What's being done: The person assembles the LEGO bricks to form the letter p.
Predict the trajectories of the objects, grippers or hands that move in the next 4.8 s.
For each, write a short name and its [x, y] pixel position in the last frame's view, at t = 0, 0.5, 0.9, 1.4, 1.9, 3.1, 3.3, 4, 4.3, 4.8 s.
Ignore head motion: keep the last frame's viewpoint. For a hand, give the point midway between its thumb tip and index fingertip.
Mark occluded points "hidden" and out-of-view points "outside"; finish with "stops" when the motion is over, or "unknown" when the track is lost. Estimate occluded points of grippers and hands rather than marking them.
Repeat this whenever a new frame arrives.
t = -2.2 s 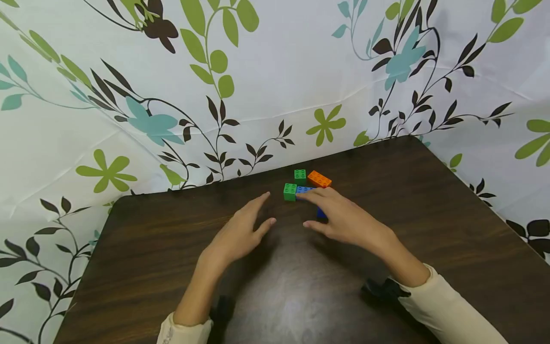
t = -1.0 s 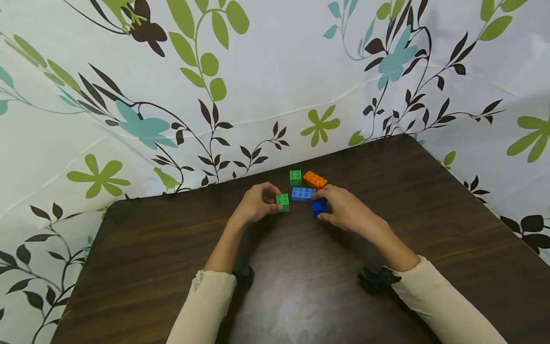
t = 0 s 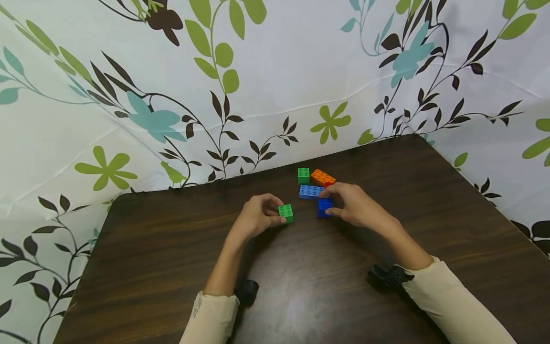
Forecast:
dark blue square brick: [325, 207] [311, 202] [301, 200] [288, 203] [280, 204] stops
right hand: [324, 207] [313, 200] [303, 199] [290, 202] [281, 205] [281, 206] [281, 206] [299, 189] [304, 187] [310, 190]

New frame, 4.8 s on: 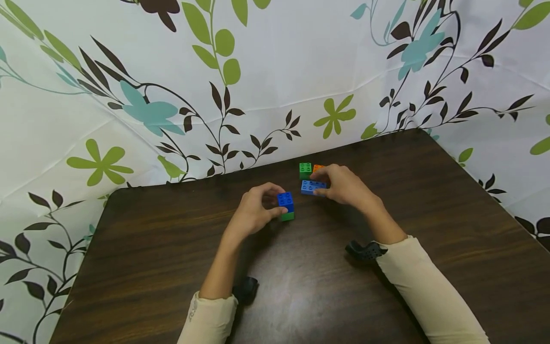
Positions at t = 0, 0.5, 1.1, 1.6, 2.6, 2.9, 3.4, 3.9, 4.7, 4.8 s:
light blue long brick: [313, 187] [313, 187] [314, 188] [315, 184] [312, 180] [312, 179] [309, 181] [301, 185] [295, 192] [295, 192]
right hand: [312, 186] [317, 187] [318, 188] [319, 183] [315, 177] [314, 176] [310, 179] [304, 184] [297, 191] [297, 192]

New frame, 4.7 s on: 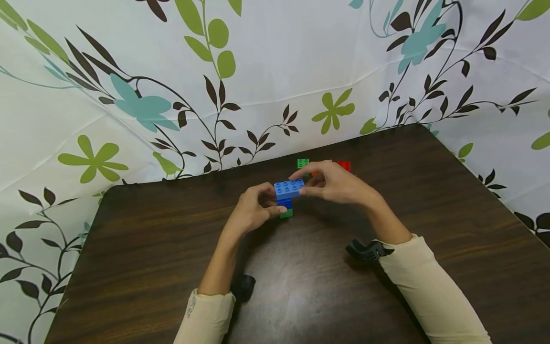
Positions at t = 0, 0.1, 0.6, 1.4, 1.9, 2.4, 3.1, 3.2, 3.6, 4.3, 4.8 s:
right hand: [295, 188] [295, 189] [295, 191] [295, 191] [295, 191] [295, 191] [295, 191] [295, 192] [294, 192] [297, 190] [312, 176]

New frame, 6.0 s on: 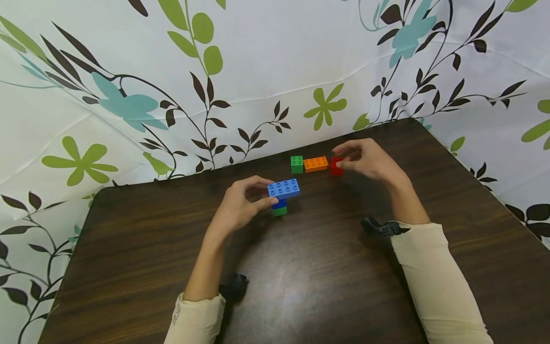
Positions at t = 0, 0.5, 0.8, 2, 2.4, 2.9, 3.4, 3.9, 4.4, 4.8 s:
red square brick: [336, 166] [337, 166] [337, 166] [336, 164] [336, 162] [334, 160] [326, 155] [314, 159] [305, 162] [298, 164]
right hand: [337, 159] [341, 160] [340, 161] [339, 160] [338, 158] [336, 155] [328, 151] [317, 154] [307, 158] [301, 160]

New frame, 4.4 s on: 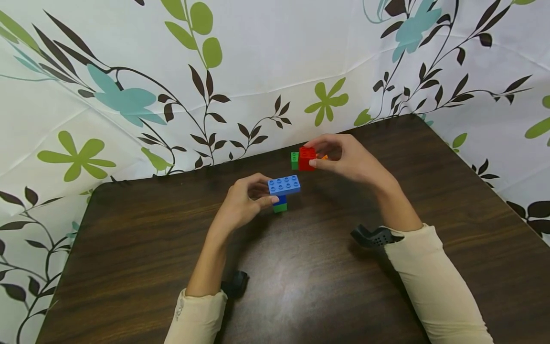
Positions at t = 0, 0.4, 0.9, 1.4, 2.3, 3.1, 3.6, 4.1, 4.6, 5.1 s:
red square brick: [307, 159] [300, 161] [295, 163] [286, 169] [275, 176] stops
right hand: [308, 154] [302, 156] [296, 159] [286, 166] [275, 174] [273, 176] [273, 176] stops

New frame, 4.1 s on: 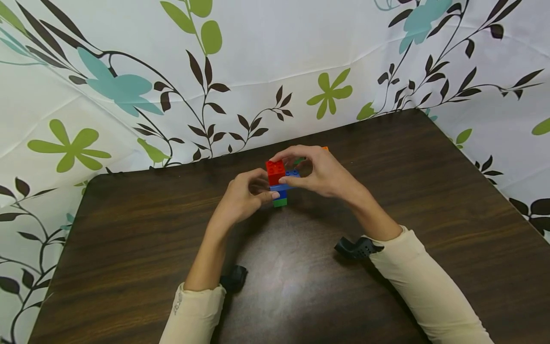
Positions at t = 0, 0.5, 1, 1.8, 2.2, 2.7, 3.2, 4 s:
green square brick: [297, 162] [297, 162] [297, 162] [297, 162] [297, 162] [307, 165] stops
left hand: [274, 190] [274, 190] [274, 191] [275, 190] [275, 190] [275, 190] [275, 190] [274, 176]
right hand: [274, 172] [275, 174] [274, 175] [296, 147] [299, 153] [301, 161] [303, 165] [306, 161]

